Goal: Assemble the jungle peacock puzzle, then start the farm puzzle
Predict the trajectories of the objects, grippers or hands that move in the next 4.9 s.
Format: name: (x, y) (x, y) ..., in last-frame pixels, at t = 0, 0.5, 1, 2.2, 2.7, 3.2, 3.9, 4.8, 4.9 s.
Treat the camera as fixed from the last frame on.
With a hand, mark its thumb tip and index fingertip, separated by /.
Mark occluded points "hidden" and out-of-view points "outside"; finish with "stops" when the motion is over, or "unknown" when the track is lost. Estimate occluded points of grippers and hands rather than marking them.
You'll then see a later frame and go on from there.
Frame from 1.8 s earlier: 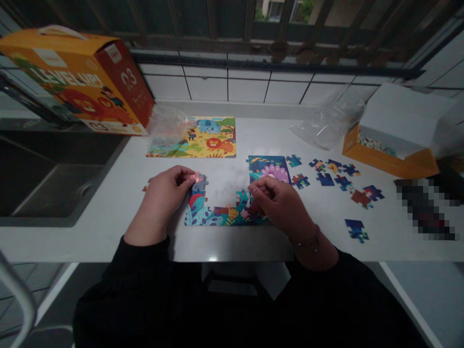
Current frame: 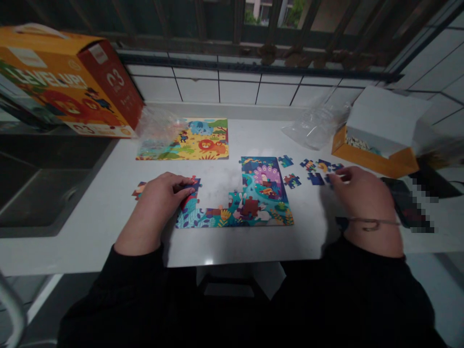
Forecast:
partly assembled peacock puzzle: (250, 202) (259, 202) (258, 202) (244, 216) stops
red fox puzzle piece: (193, 184) (200, 193) (200, 199) (196, 194) stops
purple edge puzzle piece with red patch: hidden hidden (359, 189) hidden hidden hidden (235, 194) (227, 192) (226, 195)
left hand: (193, 189)/(192, 186) (199, 198)/(198, 193) (199, 197)/(196, 196) (198, 195)/(191, 192) (197, 196)/(194, 192) (198, 198)/(194, 192) (201, 192)/(196, 192) (231, 197)/(227, 182) (234, 201)/(230, 192)

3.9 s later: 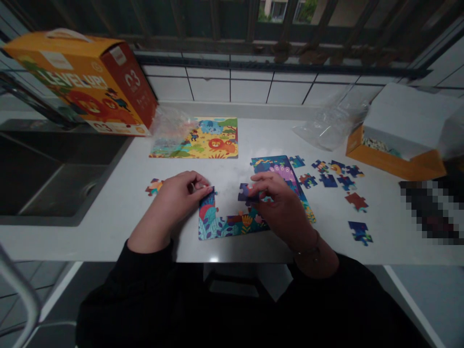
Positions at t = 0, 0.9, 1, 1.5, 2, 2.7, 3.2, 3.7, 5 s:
partly assembled peacock puzzle: (257, 213) (257, 213) (257, 213) (257, 213) (257, 213) (251, 217) (246, 216) (279, 189) (270, 207)
purple edge puzzle piece with red patch: (248, 192) (238, 191) (237, 193) (205, 179) (208, 176) stops
left hand: (211, 190)/(206, 189) (242, 195)/(237, 180) (244, 199)/(240, 191) (205, 180)/(203, 176) (203, 177)/(201, 174) (209, 184)/(207, 182) (208, 185)/(209, 187) (223, 196)/(215, 185) (214, 198)/(211, 187)
right hand: (249, 198)/(250, 197) (245, 200)/(244, 185) (246, 197)/(245, 184) (249, 192)/(249, 187) (248, 195)/(246, 192) (247, 198)/(244, 198) (245, 207)/(241, 201) (241, 214)/(243, 203) (239, 215)/(244, 206)

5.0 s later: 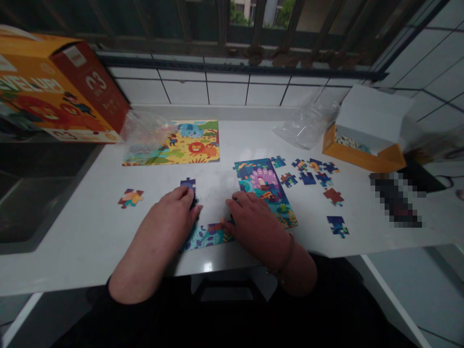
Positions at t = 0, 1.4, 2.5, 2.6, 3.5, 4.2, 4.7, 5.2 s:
blue patterned puzzle piece: (323, 179) (323, 179) (323, 179) (323, 179) (323, 179) (326, 176) (331, 172) (288, 175)
left hand: (196, 206)/(192, 194) (193, 204)/(197, 197) (203, 207)/(200, 196) (203, 205)/(199, 197) (206, 197)/(197, 203) stops
right hand: (222, 221)/(228, 212) (223, 224)/(228, 214) (324, 186)/(332, 180) (331, 195)/(338, 197) (323, 182)/(333, 181) (326, 182)/(333, 181) (334, 175)/(336, 169) (285, 181)/(282, 174)

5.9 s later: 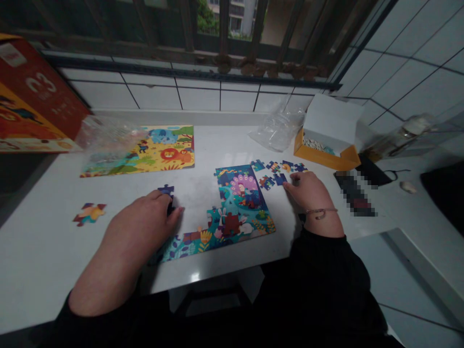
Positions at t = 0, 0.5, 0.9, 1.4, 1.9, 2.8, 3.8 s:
dark blue corner puzzle piece: (280, 179) (282, 179) (285, 180) (287, 177) (285, 181) (196, 176) (163, 185)
left hand: (178, 208)/(170, 214) (230, 235)/(236, 226) (232, 228)/(235, 227) (233, 231)/(236, 231) (231, 233)/(237, 234) (175, 217)/(172, 211) (173, 216)/(177, 203)
right hand: (286, 183)/(290, 179) (279, 185)/(284, 177) (287, 186)/(286, 177) (286, 183)/(292, 172) (286, 186)/(288, 173) (198, 184)/(196, 179) (164, 197)/(164, 198)

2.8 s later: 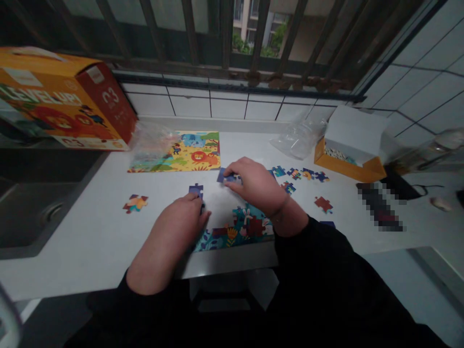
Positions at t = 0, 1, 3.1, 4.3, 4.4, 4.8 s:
dark blue corner puzzle piece: (225, 176) (193, 183) (195, 181) stops
blue and green edge puzzle piece: (328, 229) (328, 229) (328, 229) (329, 224) (319, 215) (214, 179)
left hand: (205, 212)/(201, 206) (204, 211)/(206, 200) (208, 220)/(206, 204) (201, 198)/(199, 191) stops
right hand: (227, 183)/(226, 179) (195, 193)/(193, 194) (208, 190)/(199, 189) (324, 223)/(326, 226) (315, 210)/(317, 215) (213, 175)/(215, 173)

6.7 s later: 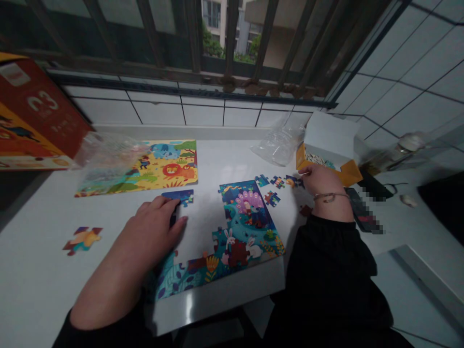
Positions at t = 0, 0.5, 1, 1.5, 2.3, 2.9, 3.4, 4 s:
blue puzzle piece with yellow detail: (305, 183) (305, 182) (307, 189) (278, 184) (251, 189) (260, 186) (240, 199) (196, 200)

